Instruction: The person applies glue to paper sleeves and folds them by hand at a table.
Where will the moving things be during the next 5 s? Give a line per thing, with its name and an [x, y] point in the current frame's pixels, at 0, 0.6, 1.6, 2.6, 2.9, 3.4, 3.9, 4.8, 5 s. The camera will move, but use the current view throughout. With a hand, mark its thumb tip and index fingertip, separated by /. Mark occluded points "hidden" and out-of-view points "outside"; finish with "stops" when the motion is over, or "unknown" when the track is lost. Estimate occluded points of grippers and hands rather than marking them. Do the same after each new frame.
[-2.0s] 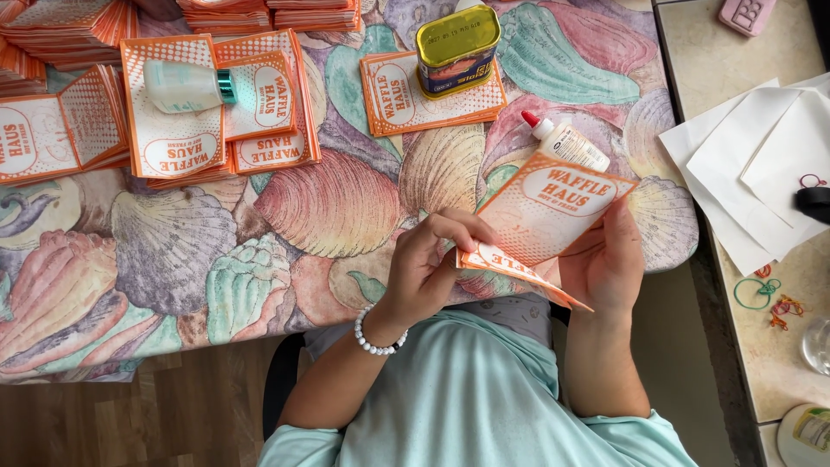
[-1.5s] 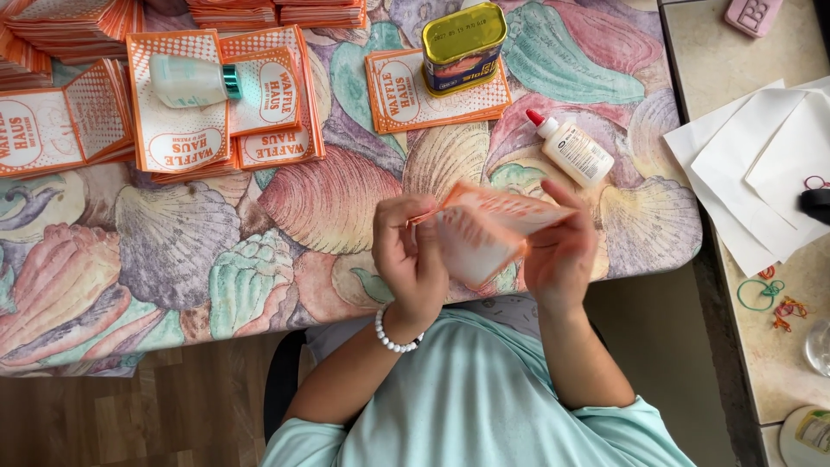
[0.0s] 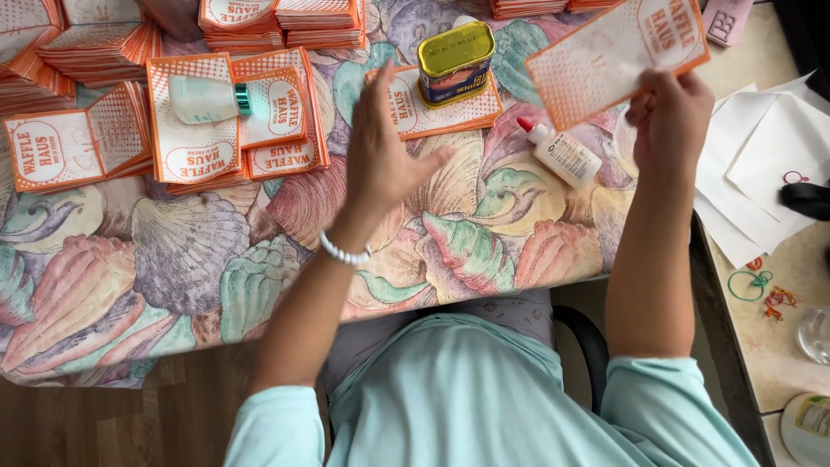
orange and white paper sleeve: [616, 54] [578, 59] stops
yellow-lidded meat can: [455, 64] [455, 64] [469, 169] [482, 187] stops
bunch of orange paper sleeves: [438, 112] [438, 112] [438, 112] [417, 44] [429, 24] [392, 59] [398, 68] [400, 69] [314, 57]
left hand: [452, 148]/[391, 66] [429, 142]/[413, 30] [413, 138]/[419, 41] [382, 72]/[349, 36] [383, 71]/[368, 49] [411, 81]/[395, 59] [417, 89]/[405, 51] [408, 94]/[367, 47] [363, 84]/[347, 49]
right hand: [640, 85]/[644, 81] [604, 71]/[603, 76] [488, 191]/[494, 140] [500, 55]/[504, 60] [508, 42]/[502, 32] [467, 85]/[480, 84] [459, 102]/[458, 84] [480, 83]/[481, 63] [487, 92]/[493, 55]

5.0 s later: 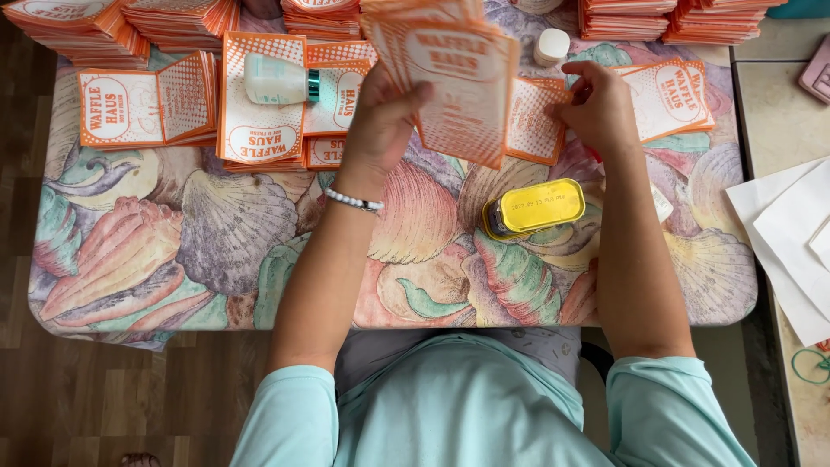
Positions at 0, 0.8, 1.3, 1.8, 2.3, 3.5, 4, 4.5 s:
yellow-lidded meat can: [534, 209] [534, 209] [534, 209] [534, 209] [533, 205] [526, 114] stops
bunch of orange paper sleeves: [450, 80] [465, 83] [456, 85] [386, 77] [368, 107] [491, 243] [497, 234] [499, 265]
orange and white paper sleeve: [536, 119] [537, 86] [527, 118] [502, 110] [473, 85] stops
left hand: [437, 91]/[426, 53] [444, 85]/[438, 62] [437, 84]/[431, 59] [369, 55]/[355, 23] [347, 106]/[334, 61] [480, 257]/[472, 231] [476, 257]/[462, 226] [457, 242]/[463, 237]
right hand: [548, 113]/[561, 77] [535, 99]/[548, 94] [517, 130]/[526, 121] [531, 171]/[545, 84] [539, 233]/[532, 165] [496, 259]/[511, 216] [503, 258]/[504, 233] [538, 262]/[529, 224]

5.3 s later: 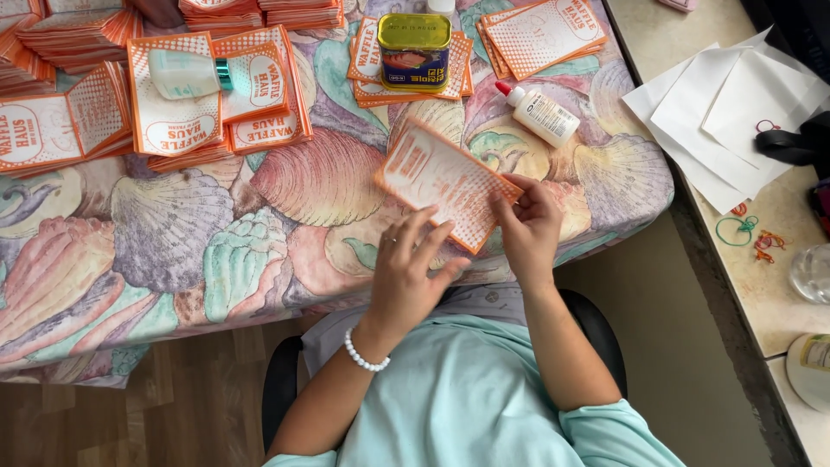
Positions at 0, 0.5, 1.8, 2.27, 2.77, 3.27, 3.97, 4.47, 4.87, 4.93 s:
bunch of orange paper sleeves: [445, 184] [448, 191] [494, 238] stops
white glue bottle with red tip: [542, 114] [542, 114] [542, 114] [542, 114] [604, 105] [673, 224] [408, 224] [413, 223] [393, 225] [394, 223]
orange and white paper sleeve: hidden [453, 189] [450, 185] [458, 184] [457, 178] [451, 174] [458, 171] stops
left hand: [470, 259]/[455, 224] [460, 249]/[461, 249] [390, 220]/[374, 181] [413, 252]/[407, 217] [421, 286]/[412, 247] [416, 289]/[410, 253] [422, 293]/[420, 254] [424, 302]/[425, 251] stops
right hand: [494, 195]/[505, 176] [484, 230]/[510, 211] [491, 232]/[487, 216] [564, 154]/[564, 120] [608, 109]/[619, 92] [728, 200]/[742, 206] [459, 228]/[495, 204] [468, 214]/[490, 216] [446, 221]/[474, 216] [450, 220]/[478, 215]

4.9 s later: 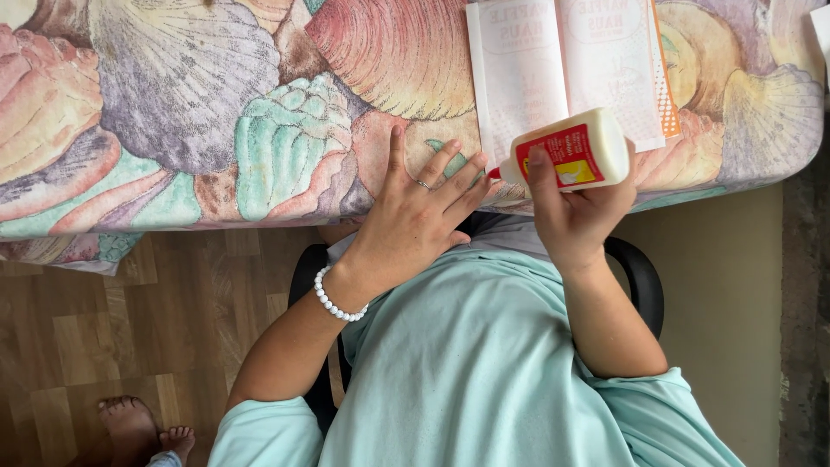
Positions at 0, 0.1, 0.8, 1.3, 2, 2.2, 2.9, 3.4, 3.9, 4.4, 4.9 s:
white glue bottle with red tip: [568, 154] [570, 153] [664, 145] [734, 137] [697, 154] [601, 147] [589, 140] [567, 113] [557, 76] [543, 37] [514, 24]
orange and white paper sleeve: [564, 78] [564, 78] [567, 86] [569, 91] [570, 92] [571, 86] [567, 84] [556, 67] [526, 142] [523, 115] [526, 106]
left hand: [468, 241]/[495, 178] [467, 240]/[495, 178] [466, 240]/[492, 178] [464, 241]/[491, 177] [468, 234]/[488, 175] [468, 228]/[491, 176] [467, 213]/[489, 178] [450, 198]/[494, 180] [455, 208]/[494, 184] [453, 207]/[488, 187] [462, 211]/[496, 187]
right hand: [539, 149]/[575, 149] [543, 148]/[580, 148] [646, 133]/[657, 161] [719, 123]/[760, 122] [678, 142]/[734, 143] [571, 140]/[585, 156] [559, 134]/[582, 148] [543, 109]/[565, 127] [539, 71]/[576, 76] [528, 18]/[564, 21] outside/[598, 24]

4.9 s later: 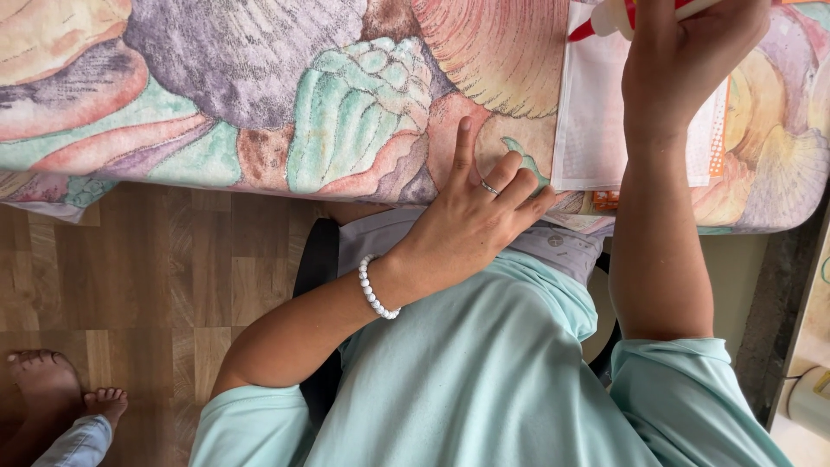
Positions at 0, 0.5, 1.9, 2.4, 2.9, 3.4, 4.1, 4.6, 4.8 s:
white glue bottle with red tip: [625, 13] hidden outside stops
orange and white paper sleeve: [610, 106] [616, 108] [574, 124] [703, 345] [618, 289] [686, 284] [729, 301] [540, 175] [544, 172]
left hand: [511, 204]/[554, 186] [510, 206]/[556, 192] [559, 91]/[632, 13] [598, 273]/[714, 248] [628, 350]/[653, 246] [658, 285]/[640, 248] [679, 286]/[668, 277] [516, 194]/[513, 131] [527, 205]/[510, 122]

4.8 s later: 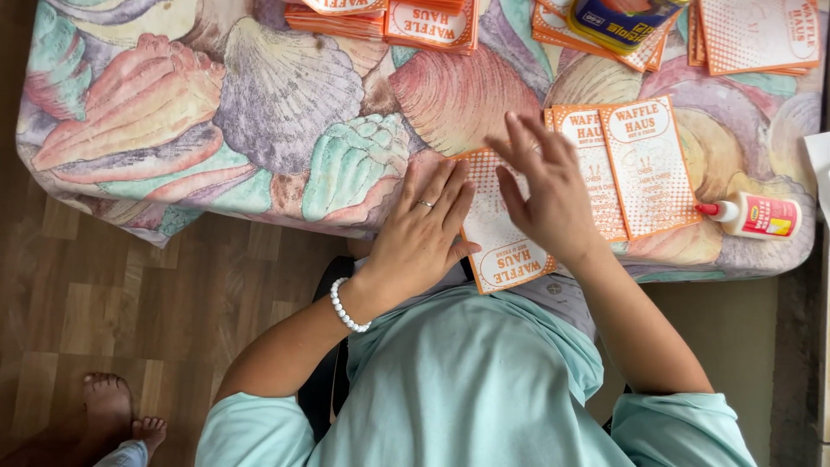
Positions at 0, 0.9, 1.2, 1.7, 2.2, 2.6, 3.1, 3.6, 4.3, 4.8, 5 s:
orange and white paper sleeve: [499, 221] [506, 206] [502, 223] [515, 258] [532, 225] [528, 219] [532, 225] [524, 187] [514, 194] [530, 188] [524, 189]
left hand: [486, 247]/[471, 183] [488, 228]/[470, 188] [489, 248]/[451, 213] [465, 258]/[444, 214] [459, 222]/[455, 205] [448, 202]/[444, 197] [453, 201]/[449, 202] [467, 200]/[467, 164] [480, 221]/[482, 186] stops
right hand: [496, 164]/[505, 108] [586, 189]/[588, 168] [552, 277]/[588, 266] [557, 282]/[603, 294] [594, 209]/[689, 161] [594, 195]/[672, 146] [606, 192]/[683, 142] [573, 139]/[598, 102] [527, 184]/[515, 134] [596, 174]/[610, 112] [572, 181]/[576, 121]

